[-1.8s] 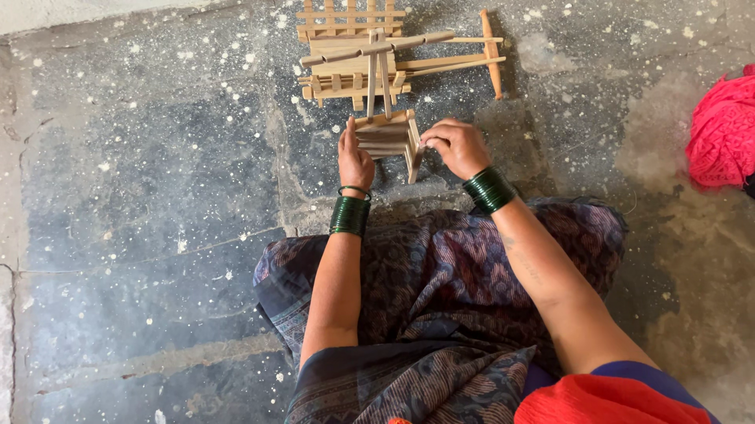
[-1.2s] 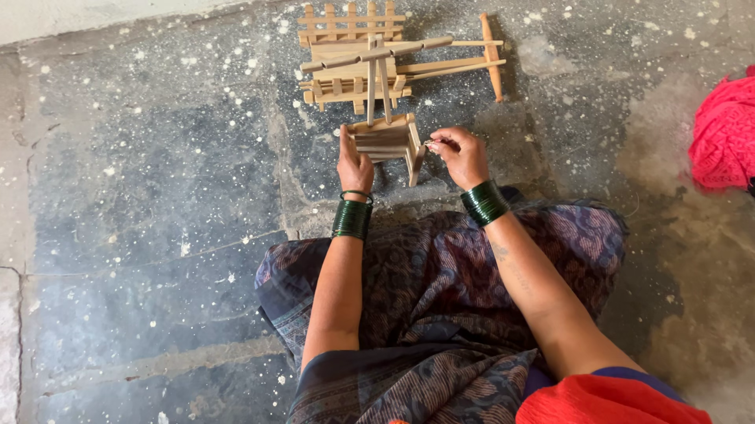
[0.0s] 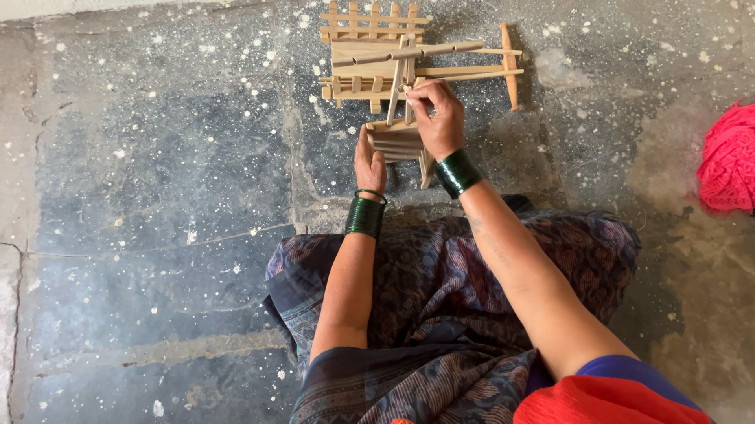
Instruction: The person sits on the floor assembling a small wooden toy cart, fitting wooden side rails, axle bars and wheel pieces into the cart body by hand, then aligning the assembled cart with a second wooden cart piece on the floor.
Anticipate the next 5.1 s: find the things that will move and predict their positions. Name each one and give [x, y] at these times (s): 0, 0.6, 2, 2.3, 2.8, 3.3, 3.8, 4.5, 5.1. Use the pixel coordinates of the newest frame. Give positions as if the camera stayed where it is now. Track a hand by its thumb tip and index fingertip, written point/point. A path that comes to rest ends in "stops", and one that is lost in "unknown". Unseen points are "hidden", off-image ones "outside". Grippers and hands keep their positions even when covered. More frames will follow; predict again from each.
wooden toy cart with dowel side rails: [398, 138] [398, 137] [389, 136] [393, 137] [399, 137] [409, 157] [409, 155] [420, 157] [423, 162]
small whitish sandpaper scrap: [408, 91] [408, 85] hidden hidden hidden hidden hidden hidden [450, 162]
left hand: [377, 150]/[362, 116] [380, 147]/[364, 114] [381, 147]/[363, 115] [382, 146]/[363, 113] [382, 160]/[365, 130] [402, 154]/[408, 138] [383, 155]/[402, 133] [419, 184]/[400, 140] [422, 175]/[373, 140]
right hand: [412, 95]/[413, 97] [409, 79]/[411, 86] [393, 116]/[393, 122] [410, 120]/[404, 127] [423, 175]/[429, 169] [426, 161]/[415, 167] [413, 184]/[410, 183] [437, 187]/[428, 188] [455, 163]/[453, 157]

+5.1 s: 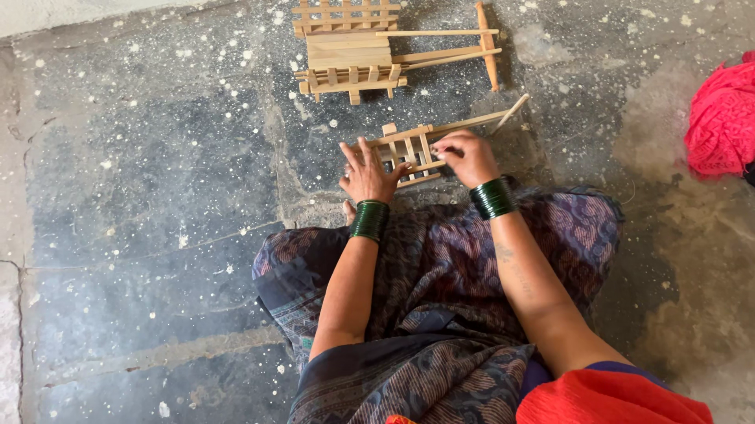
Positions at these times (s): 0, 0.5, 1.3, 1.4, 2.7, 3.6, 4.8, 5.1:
wooden toy cart with dowel side rails: [408, 153] [405, 154] [399, 155] [400, 155] [395, 141] [393, 142] [399, 156] [400, 155]
small whitish sandpaper scrap: [435, 151] [424, 136] [409, 137] [414, 132] [383, 149] [391, 152] [394, 125] [395, 124]
left hand: [409, 167]/[357, 135] [410, 173]/[358, 141] [411, 175]/[357, 140] [410, 174]/[358, 140] [389, 152]/[381, 151] [390, 158]/[381, 151] [388, 166]/[354, 131] [389, 166]/[356, 131]
right hand: [441, 152]/[437, 146] [424, 126]/[419, 122] [409, 129]/[406, 130] [410, 124]/[407, 125] [392, 153]/[382, 148] [395, 151]/[392, 148] [396, 113]/[393, 117] [396, 111]/[394, 116]

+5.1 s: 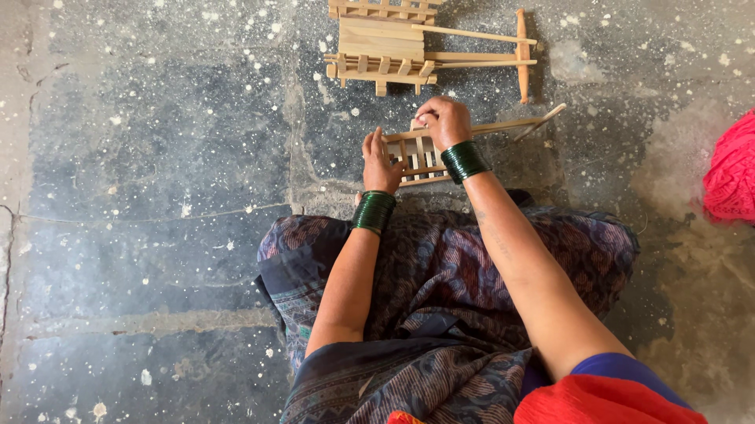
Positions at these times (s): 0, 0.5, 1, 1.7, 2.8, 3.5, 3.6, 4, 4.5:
small whitish sandpaper scrap: [418, 122] [418, 123] [420, 129] hidden [442, 141] hidden hidden hidden hidden
left hand: [405, 164]/[377, 125] [403, 162]/[377, 122] [404, 161]/[379, 123] [404, 160]/[379, 122] [402, 161]/[377, 124] [413, 165]/[374, 123] [418, 171]/[375, 124] stops
right hand: [421, 110]/[419, 115] [417, 112]/[417, 117] [416, 119]/[417, 124] [417, 136]/[416, 142] [440, 133]/[439, 138] [438, 140]/[436, 144] [441, 141]/[438, 148] [399, 142]/[397, 143] [406, 143]/[406, 147]

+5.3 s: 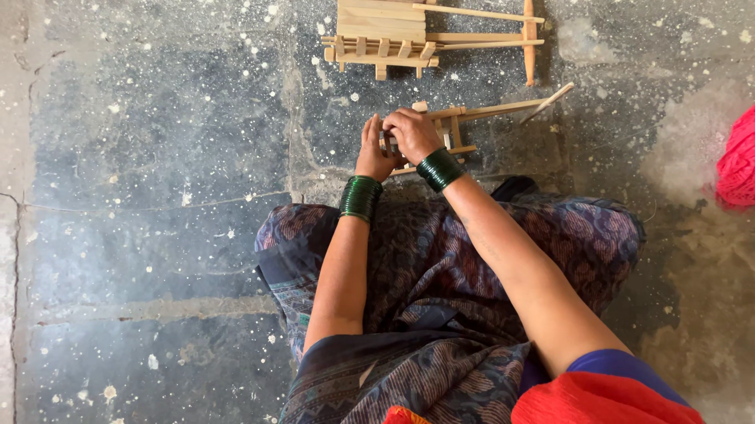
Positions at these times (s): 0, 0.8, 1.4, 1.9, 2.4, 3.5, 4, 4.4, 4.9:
wooden toy cart with dowel side rails: [439, 128] [423, 137] [419, 137] [417, 138] [417, 137] [429, 156] [427, 146] [422, 145] [422, 135]
small whitish sandpaper scrap: hidden [452, 121] [457, 139] [456, 138] [453, 129] [479, 134] [472, 137] [474, 155] hidden
left hand: [412, 156]/[375, 105] [407, 157]/[376, 105] [399, 157]/[370, 108] [400, 161]/[369, 108] [403, 160]/[368, 108] [403, 137]/[370, 109] [416, 149]/[390, 116] [425, 180]/[398, 157] [418, 166]/[408, 160]
right hand: [390, 126]/[387, 126] [449, 114]/[449, 117] [458, 133]/[456, 134] [453, 131]/[453, 134] [453, 124]/[447, 124] [481, 129]/[481, 124] [472, 132]/[471, 127] [473, 152]/[473, 155] [469, 143]/[469, 145]

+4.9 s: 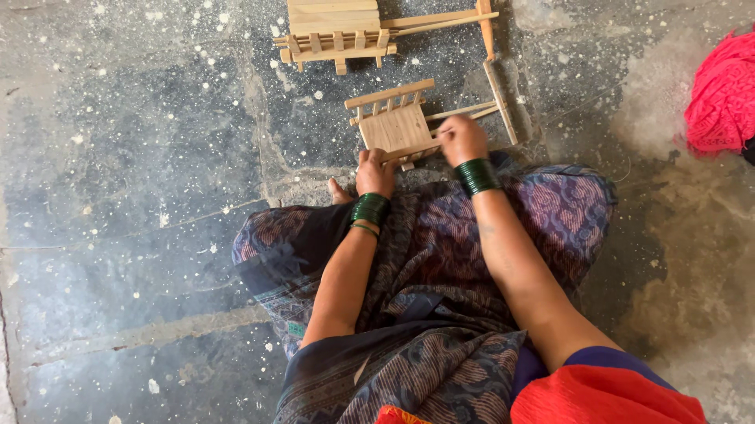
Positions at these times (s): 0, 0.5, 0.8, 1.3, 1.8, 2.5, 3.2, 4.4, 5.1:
small whitish sandpaper scrap: hidden hidden hidden [448, 131] hidden hidden [416, 119] [452, 119] hidden
left hand: [396, 158]/[385, 153] [391, 151]/[374, 140] [391, 150]/[370, 142] [392, 153]/[383, 144] [385, 155]/[399, 129] [393, 155]/[408, 112] [418, 168]/[407, 139] [409, 164]/[406, 149] [407, 169]/[404, 151]
right hand: [443, 128]/[444, 131] [419, 133]/[418, 136] [435, 129]/[433, 132] [448, 126]/[448, 127] [421, 133]/[421, 132] [417, 109]/[418, 110] [410, 110]/[405, 111] [447, 106]/[442, 109] [431, 116]/[429, 116]

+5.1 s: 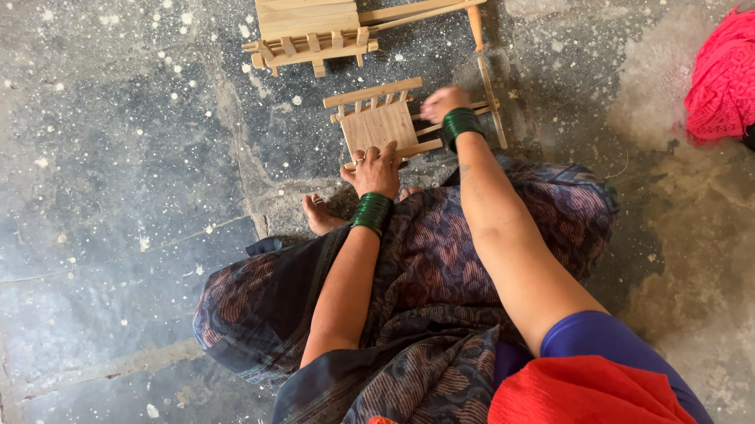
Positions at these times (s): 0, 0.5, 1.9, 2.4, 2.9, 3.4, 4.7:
wooden toy cart with dowel side rails: [380, 126] [379, 126] [378, 123] [376, 123] [375, 124] [372, 127] [366, 116]
left hand: [397, 162]/[393, 143] [395, 160]/[391, 143] [396, 158]/[391, 138] [394, 153]/[391, 140] [391, 156]/[386, 145] [392, 160]/[377, 157] [367, 131]/[343, 114]
right hand: [420, 104]/[417, 104] [412, 105]/[409, 107] [426, 72]/[421, 68] [409, 63]/[401, 60] [445, 54]/[435, 46] [472, 75]/[490, 76] [400, 125]/[396, 125]

